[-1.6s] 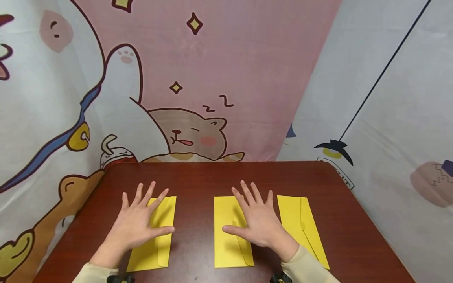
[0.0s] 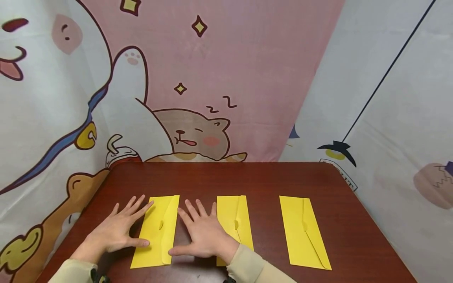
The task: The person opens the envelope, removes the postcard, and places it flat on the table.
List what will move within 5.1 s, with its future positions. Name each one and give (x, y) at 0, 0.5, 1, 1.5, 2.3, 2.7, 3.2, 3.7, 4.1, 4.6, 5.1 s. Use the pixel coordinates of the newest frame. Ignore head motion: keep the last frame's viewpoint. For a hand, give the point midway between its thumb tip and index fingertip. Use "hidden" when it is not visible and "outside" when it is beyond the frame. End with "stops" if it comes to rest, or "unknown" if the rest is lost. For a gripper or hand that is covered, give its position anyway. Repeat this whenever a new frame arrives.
right hand: (178, 228) (166, 236) (161, 241) (164, 239) (184, 233) (184, 234) (180, 232) (172, 224) (174, 228) (182, 229) (188, 217)

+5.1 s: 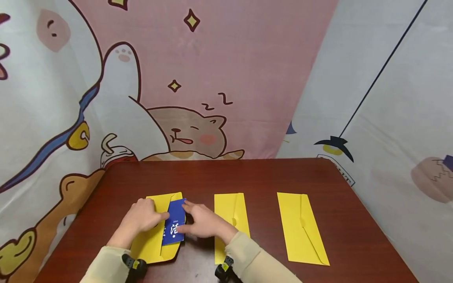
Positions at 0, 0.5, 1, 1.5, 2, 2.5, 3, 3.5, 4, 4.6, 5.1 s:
blue postcard with white characters: (174, 222) (175, 223) (184, 220) (190, 219) (194, 218) (198, 217) (200, 217) (202, 216) (205, 216) (199, 222) (200, 226)
right hand: (185, 216) (189, 217) (201, 214) (206, 213) (210, 213) (212, 212) (215, 212) (216, 211) (217, 211) (212, 219) (216, 215)

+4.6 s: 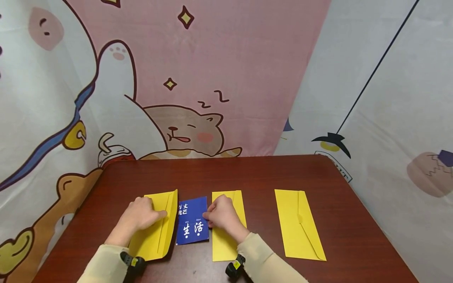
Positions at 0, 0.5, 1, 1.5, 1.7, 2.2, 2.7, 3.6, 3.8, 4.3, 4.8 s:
blue postcard with white characters: (193, 220) (192, 224) (203, 223) stops
left hand: (163, 212) (164, 215) (162, 211) (194, 204) (212, 212) (225, 218) unknown
right hand: (209, 217) (213, 212) (233, 207) (236, 212) (234, 215) (233, 220) (236, 223) (238, 222) (240, 222) (248, 220) (256, 222)

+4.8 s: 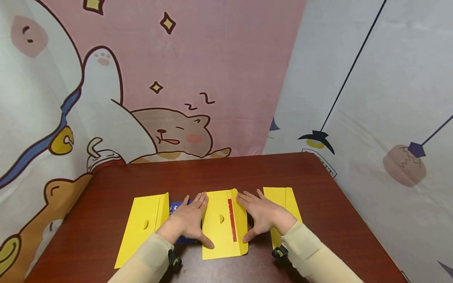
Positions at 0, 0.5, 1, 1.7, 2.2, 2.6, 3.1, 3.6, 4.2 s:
right hand: (244, 219) (245, 221) (245, 221) (244, 221) (241, 218) (233, 217) (234, 220) unknown

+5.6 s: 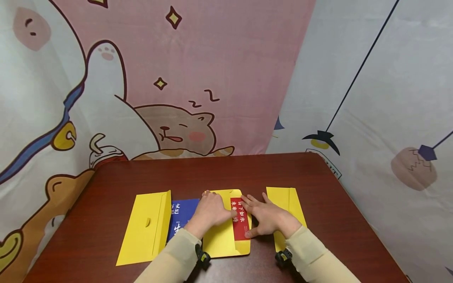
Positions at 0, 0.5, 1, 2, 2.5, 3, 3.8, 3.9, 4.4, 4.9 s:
red postcard with white characters: hidden (241, 219) (242, 218) (242, 216) (241, 216) (243, 215) (248, 215) (248, 215) (254, 213) (258, 212)

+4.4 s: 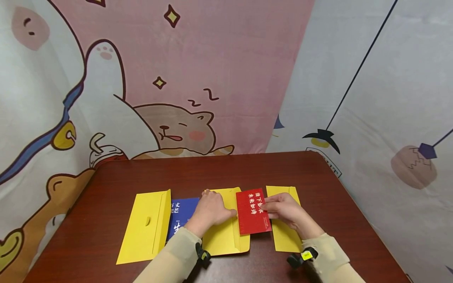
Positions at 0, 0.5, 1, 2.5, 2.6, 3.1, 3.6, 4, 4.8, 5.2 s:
red postcard with white characters: (253, 211) (259, 211) (265, 209) (261, 214) (261, 214) (260, 216) (265, 225) stops
left hand: (232, 205) (232, 209) (232, 209) (232, 210) (232, 211) (232, 210) (233, 212) (232, 211) (273, 207) (287, 214)
right hand: (265, 205) (270, 204) (275, 202) (273, 211) (273, 211) (271, 211) (276, 206) (287, 200) (297, 212) (295, 215)

